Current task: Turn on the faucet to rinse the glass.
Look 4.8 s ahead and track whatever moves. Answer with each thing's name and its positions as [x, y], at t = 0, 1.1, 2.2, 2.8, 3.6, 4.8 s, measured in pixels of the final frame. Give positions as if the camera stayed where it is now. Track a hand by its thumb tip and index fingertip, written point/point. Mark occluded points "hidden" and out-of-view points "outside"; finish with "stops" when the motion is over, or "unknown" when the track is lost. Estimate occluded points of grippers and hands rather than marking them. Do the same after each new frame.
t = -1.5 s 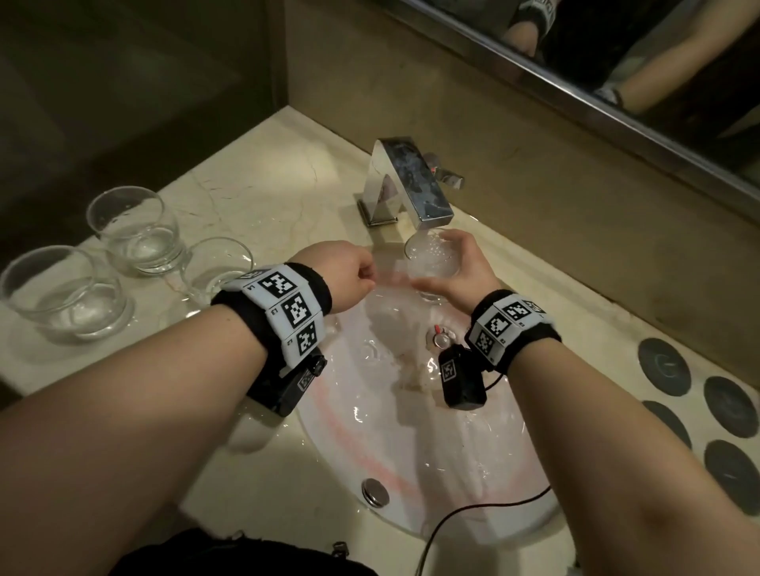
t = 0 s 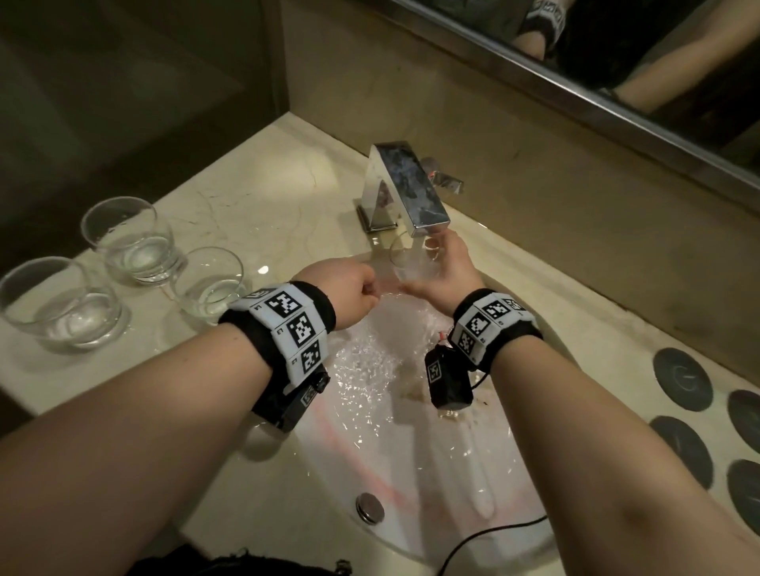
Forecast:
clear drinking glass: [417, 258] hidden [430, 281] [420, 262] [418, 263] [412, 265]
left hand: [377, 291]/[376, 294] [384, 295]/[384, 297] [402, 263]/[416, 267] [413, 258]/[413, 249] [413, 254]/[412, 247] [402, 258]/[404, 252]
right hand: [395, 282]/[428, 229] [444, 316]/[429, 259] [430, 258]/[436, 236] [424, 256]/[428, 239] [420, 259]/[426, 244] [408, 273]/[422, 245]

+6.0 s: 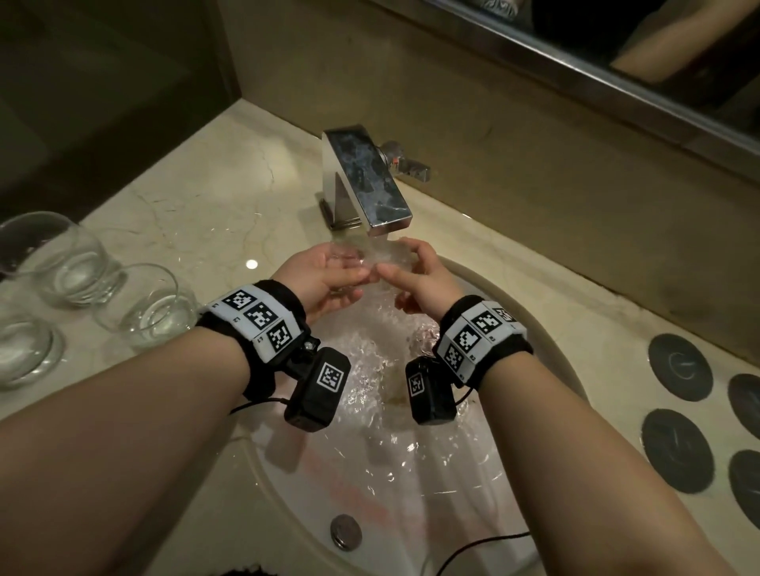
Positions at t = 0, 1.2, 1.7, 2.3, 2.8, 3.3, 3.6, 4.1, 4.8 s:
clear drinking glass: [378, 261] [374, 266] [374, 264] [386, 278] [376, 274] [378, 271] [379, 275] [370, 273] [367, 277]
left hand: [366, 275]/[362, 252] [344, 262]/[355, 292] [348, 272]/[360, 300] [383, 285]/[366, 280] [383, 301]/[349, 232] [396, 300]/[363, 235] [386, 272]/[352, 242] [337, 274]/[351, 287] [323, 268]/[328, 280]
right hand: [377, 261]/[393, 245] [348, 275]/[381, 229] [350, 272]/[384, 221] [372, 314]/[396, 257] [361, 307]/[384, 253] [361, 308]/[382, 251] [372, 311]/[394, 240] [354, 298]/[390, 225] [438, 231]/[421, 174]

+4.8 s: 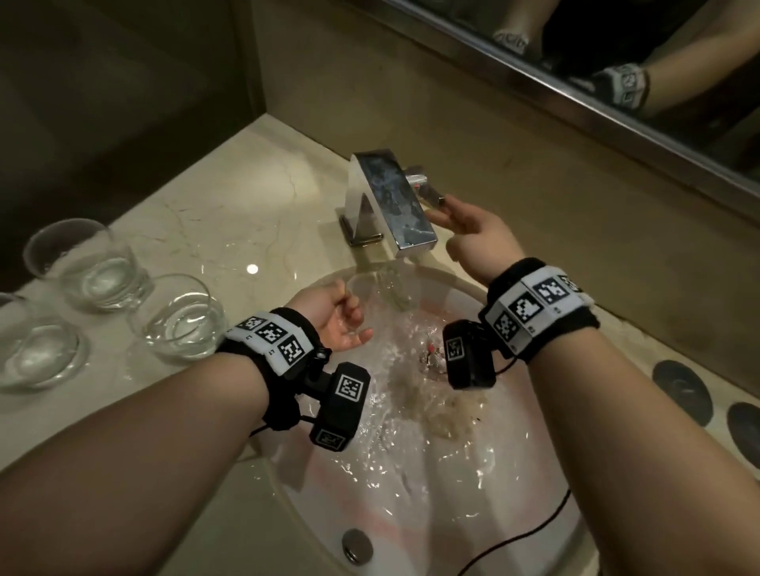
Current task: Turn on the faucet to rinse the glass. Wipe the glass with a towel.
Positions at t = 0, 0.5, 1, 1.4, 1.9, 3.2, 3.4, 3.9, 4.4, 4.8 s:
clear drinking glass: [382, 292] [389, 323] [358, 348] [272, 420] [161, 416] [98, 394] stops
gray and pink towel: hidden [615, 567] [615, 567] [615, 567] [615, 567] [615, 567] [615, 567] outside outside outside
left hand: [342, 283]/[349, 296] [347, 314]/[348, 331] [298, 358]/[285, 389] [176, 398]/[145, 448] [84, 482]/[106, 471] [349, 555]/[365, 497] outside/[531, 566] outside outside outside
right hand: [458, 254]/[443, 198] [455, 275]/[471, 242] [382, 336]/[407, 332] [242, 434]/[309, 377] [136, 456]/[218, 414] outside/[543, 574] outside outside outside outside

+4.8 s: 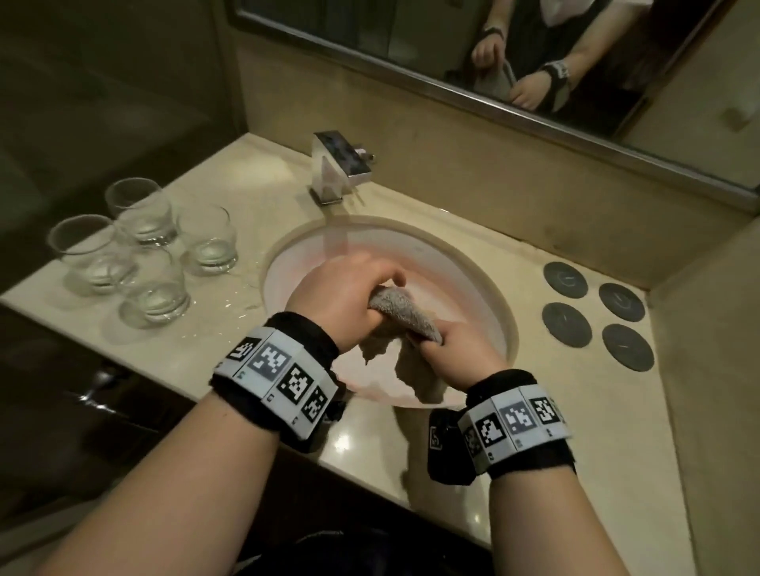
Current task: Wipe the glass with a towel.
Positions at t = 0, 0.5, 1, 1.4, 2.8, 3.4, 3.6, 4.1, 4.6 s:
clear drinking glass: [151, 286] [151, 286] [153, 276] [154, 267] [411, 239] [372, 214] [369, 222] [375, 178] [380, 169]
gray and pink towel: [404, 330] [258, 252] [264, 236] [286, 242] [457, 208] [389, 171] [382, 167] [392, 202] [400, 156]
left hand: [381, 305]/[403, 282] [250, 248]/[283, 234] [201, 241]/[186, 234] [187, 290]/[171, 280] [403, 226]/[413, 228] [369, 200]/[376, 199] [369, 201]/[394, 210] [386, 204]/[385, 198] [385, 161]/[391, 174]
right hand: [417, 338]/[407, 348] [323, 264]/[298, 261] [322, 226]/[301, 206] [340, 231]/[321, 215] [440, 235]/[455, 182] [389, 203]/[386, 161] [378, 201]/[382, 162] [411, 156]/[409, 179] [425, 143]/[420, 147]

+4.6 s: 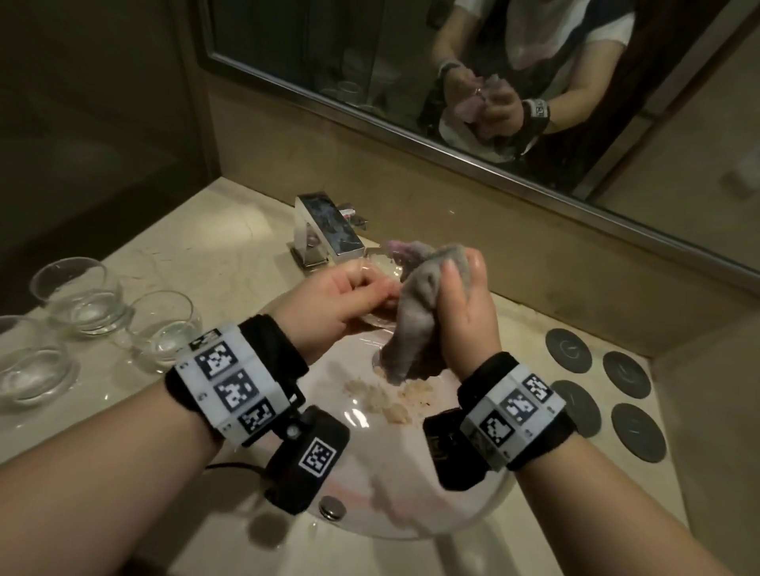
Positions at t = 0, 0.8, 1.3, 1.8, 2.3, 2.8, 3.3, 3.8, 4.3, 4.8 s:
clear drinking glass: [382, 285] [390, 269] [377, 270] [364, 272] [386, 272] [388, 267] [390, 235] [408, 244] [378, 239] [392, 215]
gray and pink towel: [418, 309] [419, 310] [365, 259] [394, 287] [417, 280] [423, 265] [407, 258] [434, 261] [399, 251] [408, 246]
left hand: [391, 281]/[397, 292] [401, 280]/[398, 293] [344, 231]/[399, 241] [371, 237]/[412, 260] [387, 227]/[421, 259] [386, 217]/[434, 266] [380, 201]/[383, 219] [415, 203]/[438, 237] [374, 202]/[416, 231] [351, 194]/[389, 202]
right hand: [439, 258]/[430, 255] [434, 234]/[413, 251] [352, 283]/[370, 215] [411, 232]/[392, 215] [435, 225]/[439, 197] [431, 207]/[440, 187] [413, 252]/[453, 201] [448, 225]/[429, 223] [410, 219]/[440, 177] [406, 238]/[460, 192]

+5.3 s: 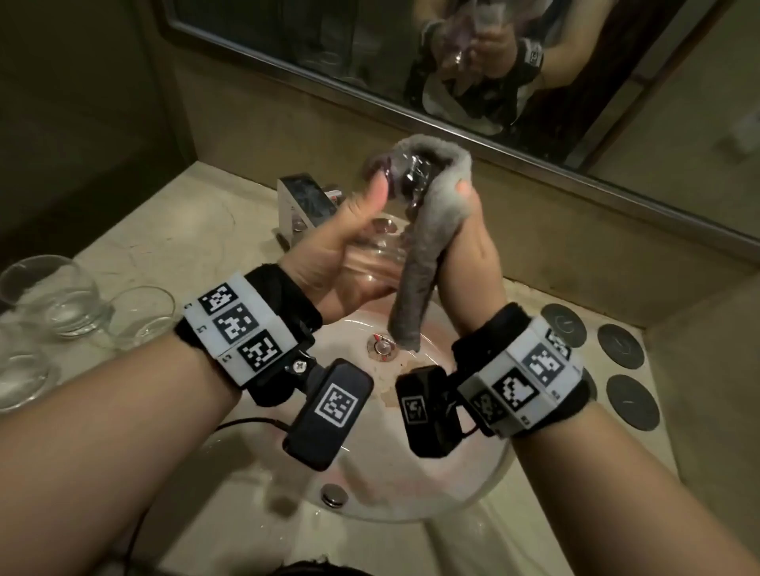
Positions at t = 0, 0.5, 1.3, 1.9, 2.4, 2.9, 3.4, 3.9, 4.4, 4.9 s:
clear drinking glass: [387, 220] hidden hidden [378, 179] [389, 166] [395, 181] [343, 287] [334, 307] [346, 302] [332, 310]
gray and pink towel: [430, 232] [367, 204] [369, 203] [390, 231] [408, 216] [448, 259] [461, 336] [434, 352] [384, 309] [346, 327]
left hand: [393, 185]/[419, 210] [361, 172]/[407, 182] [348, 142]/[396, 165] [354, 140]/[400, 180] [398, 182]/[394, 174] [359, 133]/[375, 168] [371, 282]/[337, 240] [352, 281]/[319, 265] [310, 252]/[341, 281] [293, 253]/[330, 297]
right hand: [450, 179]/[420, 171] [376, 217]/[395, 155] [363, 230]/[390, 168] [408, 198]/[433, 176] [412, 202]/[453, 161] [440, 220]/[432, 215] [477, 296]/[471, 305] [421, 336]/[438, 304] [375, 341]/[377, 288] [361, 374]/[344, 304]

